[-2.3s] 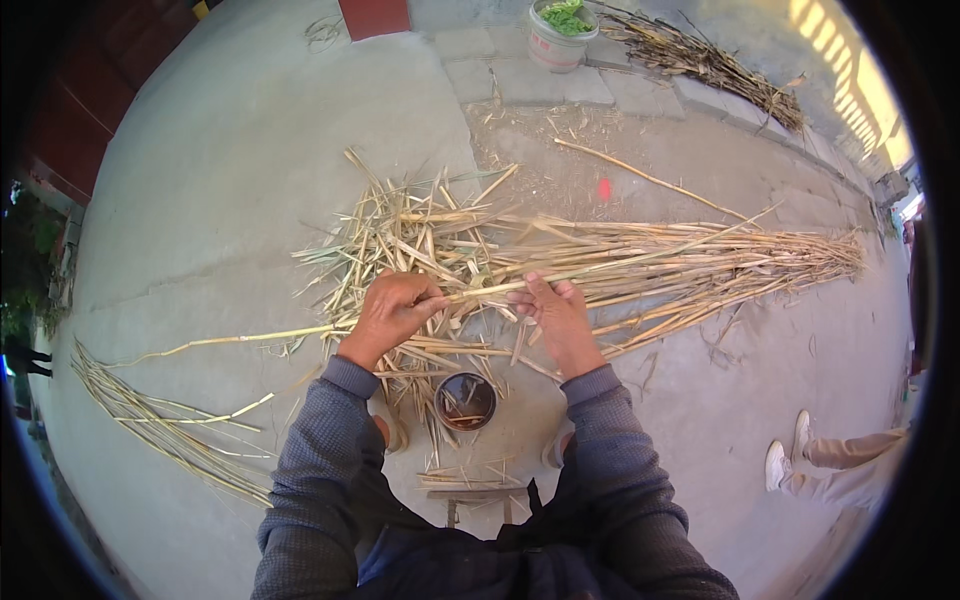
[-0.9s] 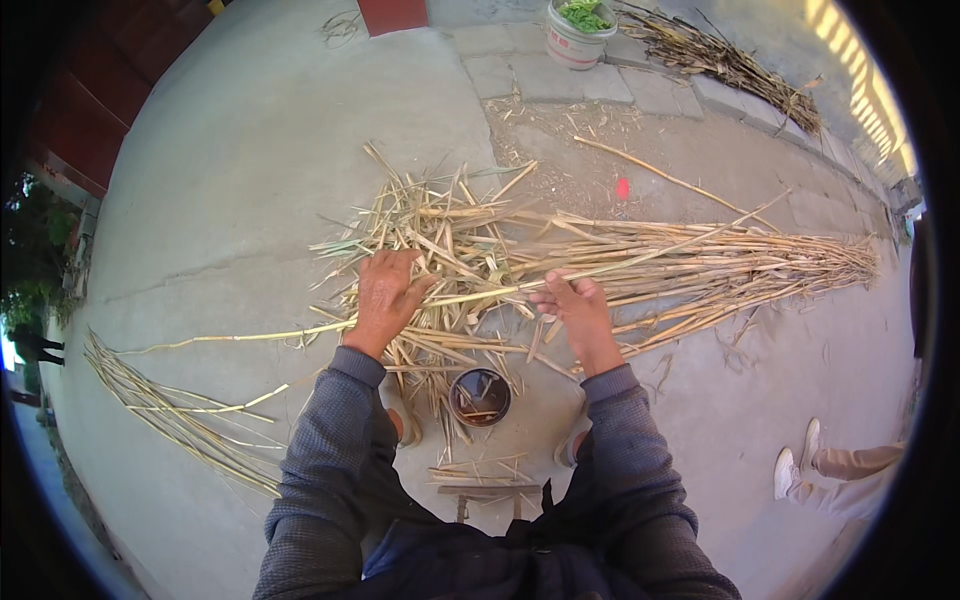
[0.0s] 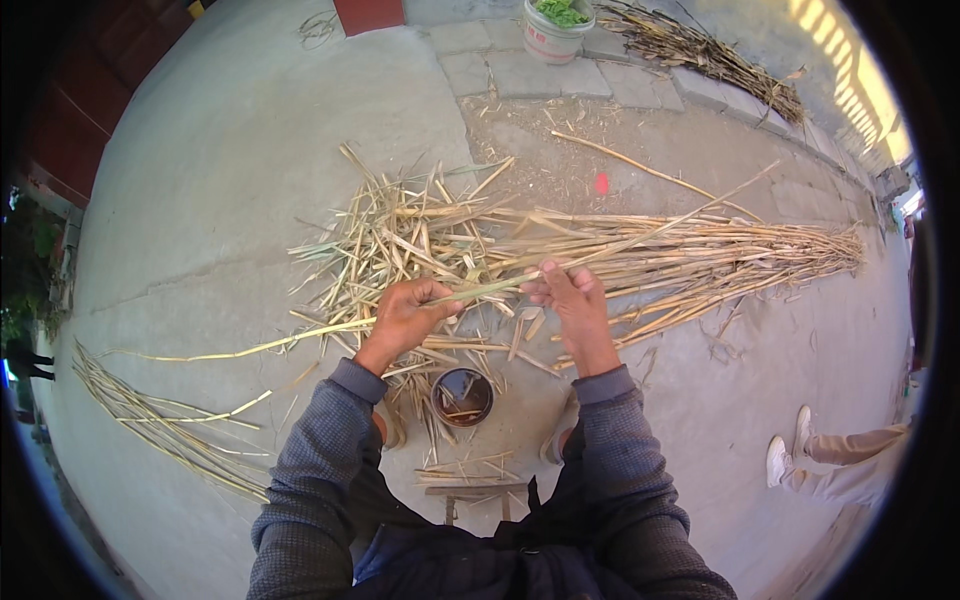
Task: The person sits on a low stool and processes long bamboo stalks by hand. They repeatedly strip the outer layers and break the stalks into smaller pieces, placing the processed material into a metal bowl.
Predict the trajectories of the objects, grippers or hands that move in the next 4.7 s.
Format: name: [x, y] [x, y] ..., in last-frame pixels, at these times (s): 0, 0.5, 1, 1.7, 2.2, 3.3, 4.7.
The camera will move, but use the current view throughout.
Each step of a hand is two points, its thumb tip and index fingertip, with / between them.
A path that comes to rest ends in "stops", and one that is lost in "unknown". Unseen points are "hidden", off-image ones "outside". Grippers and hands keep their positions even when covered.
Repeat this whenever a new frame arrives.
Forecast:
long thin pale stalk: [458, 297] [435, 307] [390, 289] [389, 288] [373, 290] [356, 339] [354, 280]
left hand: [456, 306]/[450, 303] [429, 289]/[416, 273] [397, 294]/[387, 291] [438, 284]/[429, 271] [357, 237]/[343, 236] [444, 295]/[439, 300] [467, 282]/[461, 268]
right hand: [548, 263]/[539, 270] [523, 274]/[516, 278] [563, 257]/[556, 260] [563, 254]/[550, 269] [567, 254]/[557, 268] [561, 253]/[548, 264] [569, 257]/[561, 268]

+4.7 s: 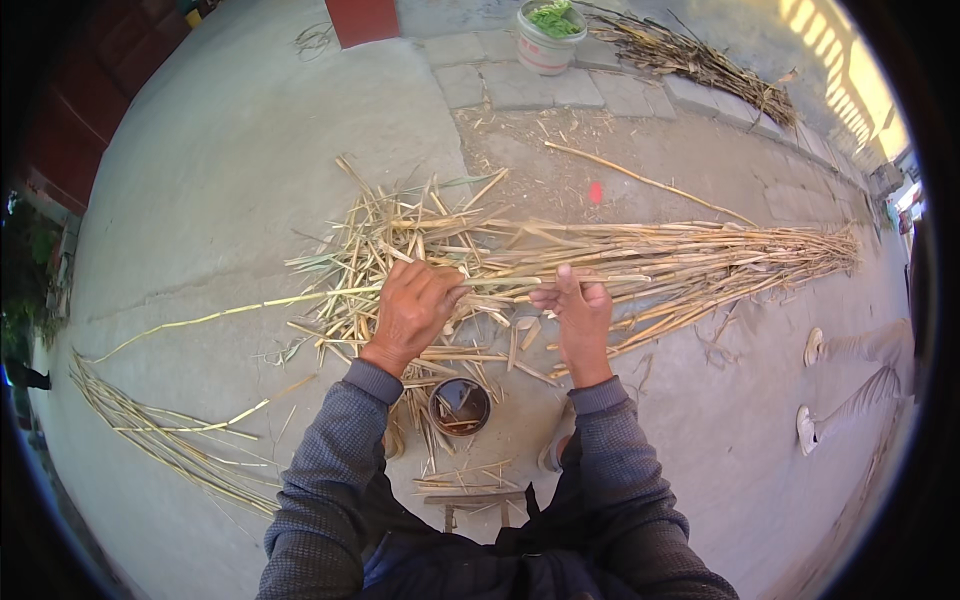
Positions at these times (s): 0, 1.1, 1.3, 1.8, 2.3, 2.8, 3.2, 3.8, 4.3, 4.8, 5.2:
long thin pale stalk: [353, 291] [333, 353] [338, 355] [350, 367] [361, 370] [352, 360] [332, 370] [335, 358] [333, 373] stops
left hand: [463, 292]/[457, 279] [440, 313]/[438, 324] [439, 313]/[438, 318] [475, 324]/[465, 318] [497, 325]/[487, 316] [400, 271]/[388, 275] [457, 331]/[457, 322] [439, 304]/[436, 305] [448, 324]/[446, 324] [457, 334]/[450, 330] [464, 342]/[451, 336]
right hand: [562, 267]/[555, 277] [564, 263]/[560, 265] [562, 264]/[558, 265] [531, 275]/[527, 278] [552, 272]/[546, 282] [563, 270]/[560, 281] [568, 261]/[568, 278] [570, 257]/[568, 277] [574, 257]/[573, 275] [560, 267]/[555, 271] [584, 260]/[586, 276]

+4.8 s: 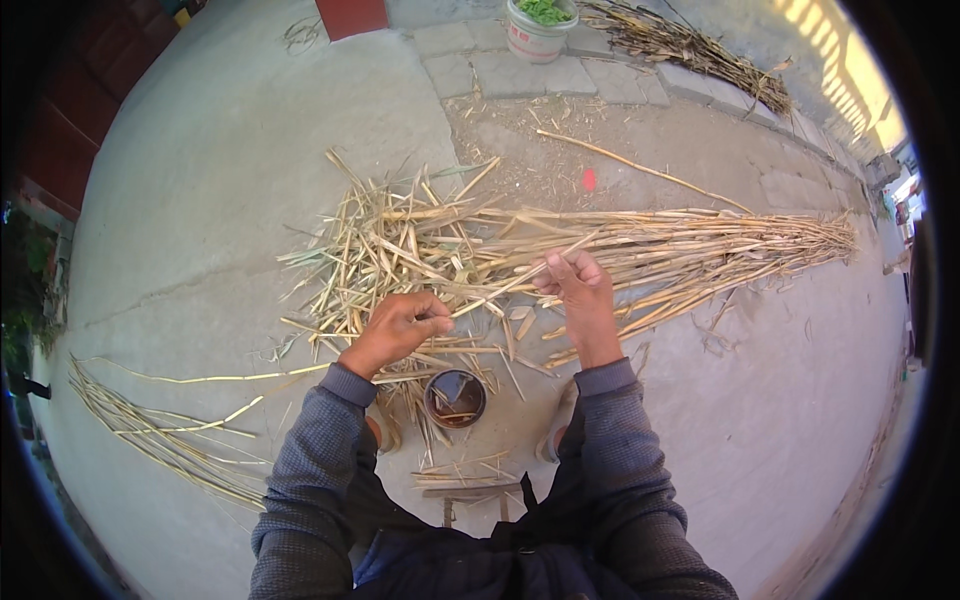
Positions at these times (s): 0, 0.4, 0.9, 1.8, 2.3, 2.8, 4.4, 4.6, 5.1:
long thin pale stalk: [330, 364] [325, 369] [317, 374] [313, 370] [315, 343] [299, 333] [185, 402] [179, 444] [209, 492]
left hand: [448, 325]/[441, 321] [455, 333]/[443, 327] [429, 336]/[422, 335] [424, 329]/[417, 328] [417, 308]/[406, 308] [402, 301]/[390, 311] [294, 350]/[281, 348] [230, 429]/[213, 422] [255, 505]/[245, 481]
right hand: [552, 255]/[547, 259] [576, 247]/[579, 264] [634, 241]/[633, 252] [534, 255]/[532, 270] [541, 249]/[535, 264] [535, 251]/[526, 256] [520, 286]/[526, 273] [516, 301]/[519, 284] [513, 358]/[521, 343]

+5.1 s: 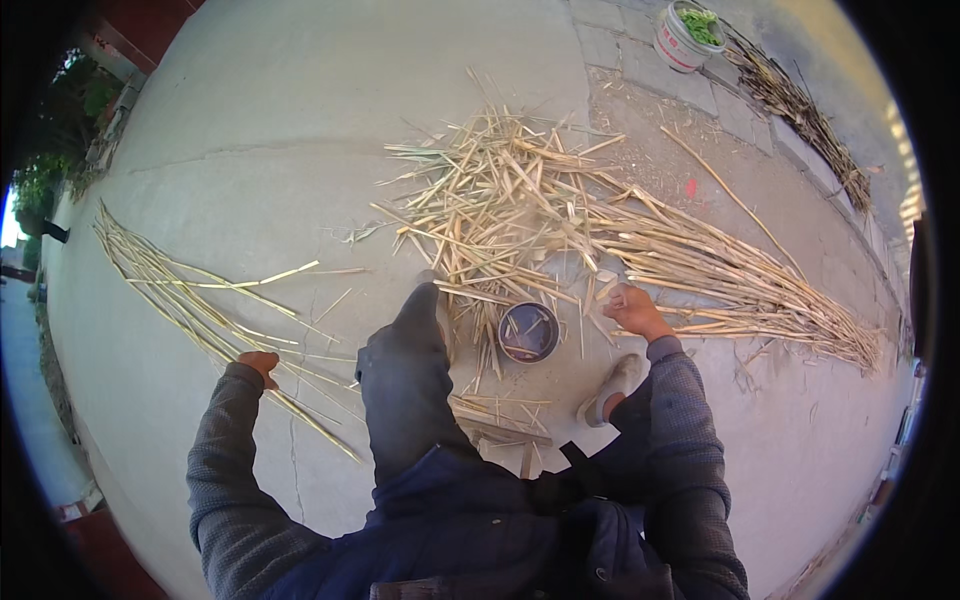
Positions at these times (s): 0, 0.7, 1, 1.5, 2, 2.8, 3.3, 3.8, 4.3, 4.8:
long thin pale stalk: [228, 357] [290, 245] [290, 245] hidden hidden hidden hidden hidden hidden hidden
long thick yellow stalk: hidden [732, 331] [732, 331] [732, 331] [722, 335] [754, 322] [772, 337] [770, 305] [749, 285] [713, 267]
left hand: [274, 384]/[272, 356] [507, 326]/[514, 290] [514, 323]/[520, 292] [512, 305]/[518, 301] [539, 310]/[542, 300] [533, 321]/[531, 300] [529, 310]/[524, 287] [599, 263]/[599, 243] [595, 235]/[591, 223] [621, 252]/[612, 231]
right hand: [602, 309]/[610, 300] [502, 355]/[501, 344] [505, 310]/[508, 308] [623, 293]/[630, 289] [649, 337]/[653, 345] [711, 303]/[704, 304] [748, 305]/[737, 304] [747, 271]/[726, 274] [693, 253]/[680, 255] [663, 239]/[648, 249]

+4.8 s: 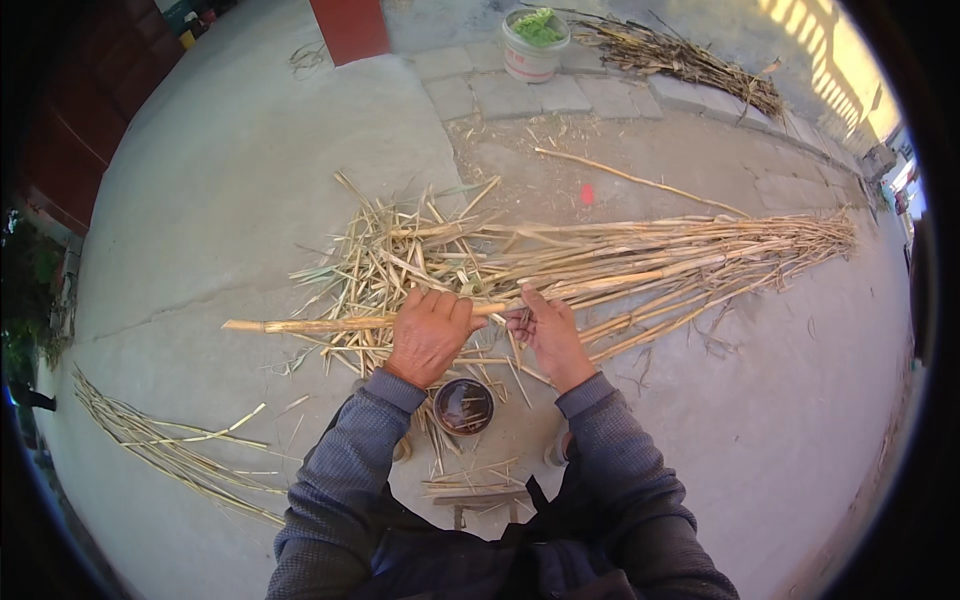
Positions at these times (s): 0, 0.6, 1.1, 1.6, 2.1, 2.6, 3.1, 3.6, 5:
long thick yellow stalk: [600, 285] [587, 264] [547, 274] [531, 282] [564, 279] [556, 283] [551, 279] [574, 287] [526, 278]
left hand: [478, 325]/[458, 311] [448, 315]/[419, 308] [450, 315]/[437, 299] [426, 312]/[409, 303] [424, 310]/[414, 282] [398, 266]/[388, 269] [377, 285]/[356, 267] [392, 268]/[371, 256] [439, 304]/[422, 307]
right hand: [529, 287]/[519, 302] [547, 270]/[534, 271] [489, 312]/[495, 324] [571, 265]/[558, 264] [547, 265]/[542, 283] [537, 267]/[532, 286] [553, 263]/[549, 281] [525, 276]/[519, 291] [523, 274]/[520, 293]

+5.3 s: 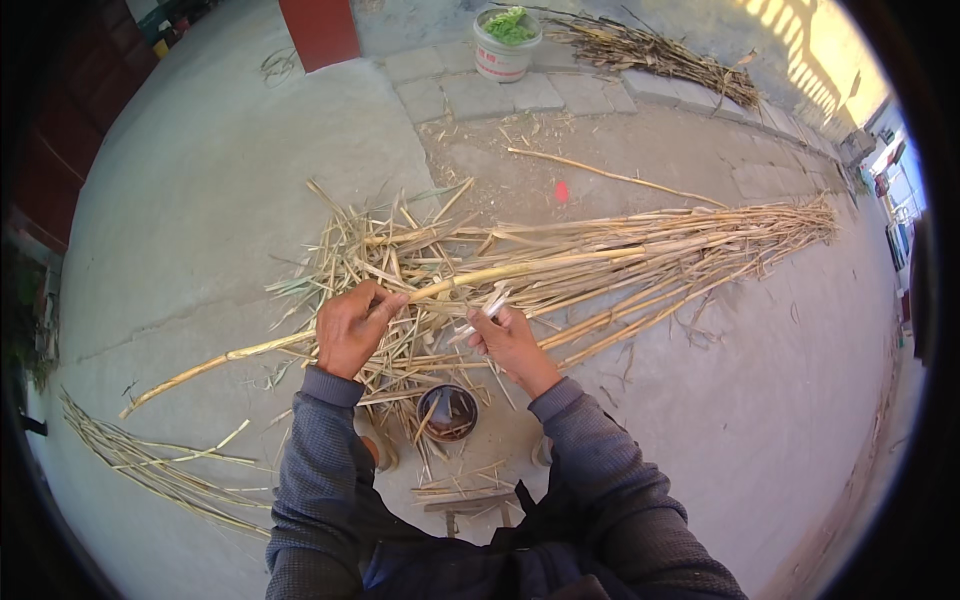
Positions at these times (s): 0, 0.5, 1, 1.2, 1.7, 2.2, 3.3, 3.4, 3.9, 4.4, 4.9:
long thick yellow stalk: [502, 271] [487, 281] [487, 276] [482, 276] [466, 294] [477, 295] [469, 308] [469, 307] [464, 303] [457, 307] [449, 299]
left hand: [403, 303]/[389, 305] [365, 319]/[350, 324] [375, 310]/[353, 311] [355, 312]/[335, 313] [406, 311]/[387, 306] [385, 321]/[362, 322] [418, 330]/[406, 319] [417, 329]/[406, 318] [403, 301]/[397, 304] [369, 313]/[350, 289] [350, 276]/[338, 271]
right hand: [477, 304]/[478, 315] [550, 263]/[543, 268] [493, 317]/[501, 315] [537, 287]/[529, 272] [521, 276]/[507, 287] [531, 273]/[513, 279] [525, 270]/[518, 277] [535, 267]/[526, 275] [531, 275]/[519, 279] [539, 266]/[531, 276] [547, 260]/[542, 278]

